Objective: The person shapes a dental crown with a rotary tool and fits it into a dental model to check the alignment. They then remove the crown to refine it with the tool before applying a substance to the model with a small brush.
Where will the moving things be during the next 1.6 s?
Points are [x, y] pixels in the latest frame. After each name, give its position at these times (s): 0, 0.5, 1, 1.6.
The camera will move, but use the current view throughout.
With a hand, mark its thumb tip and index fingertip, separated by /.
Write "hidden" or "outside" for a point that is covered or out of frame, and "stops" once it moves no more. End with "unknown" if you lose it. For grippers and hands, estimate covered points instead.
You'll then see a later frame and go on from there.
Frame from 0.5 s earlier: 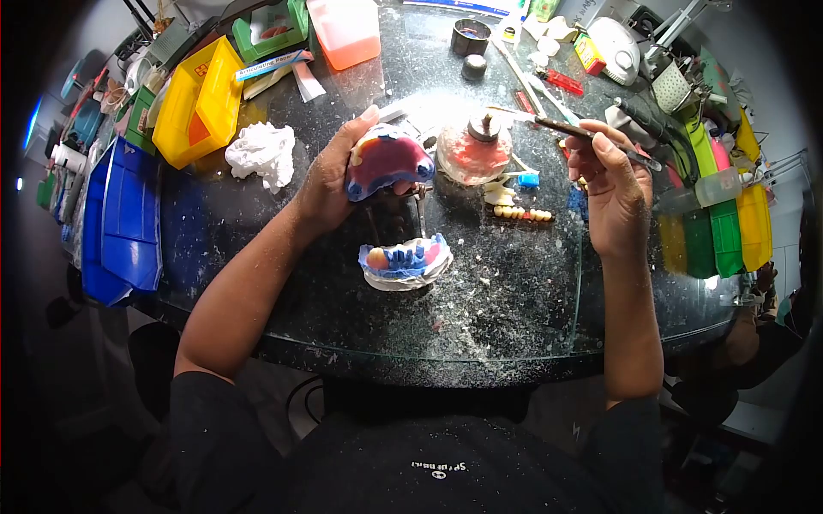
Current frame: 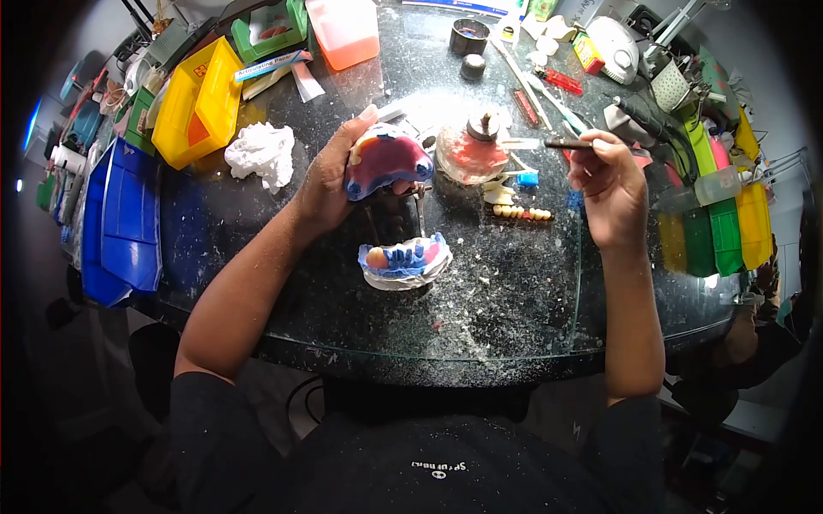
right hand: [602, 145]/[583, 137] [585, 146]/[570, 143] stops

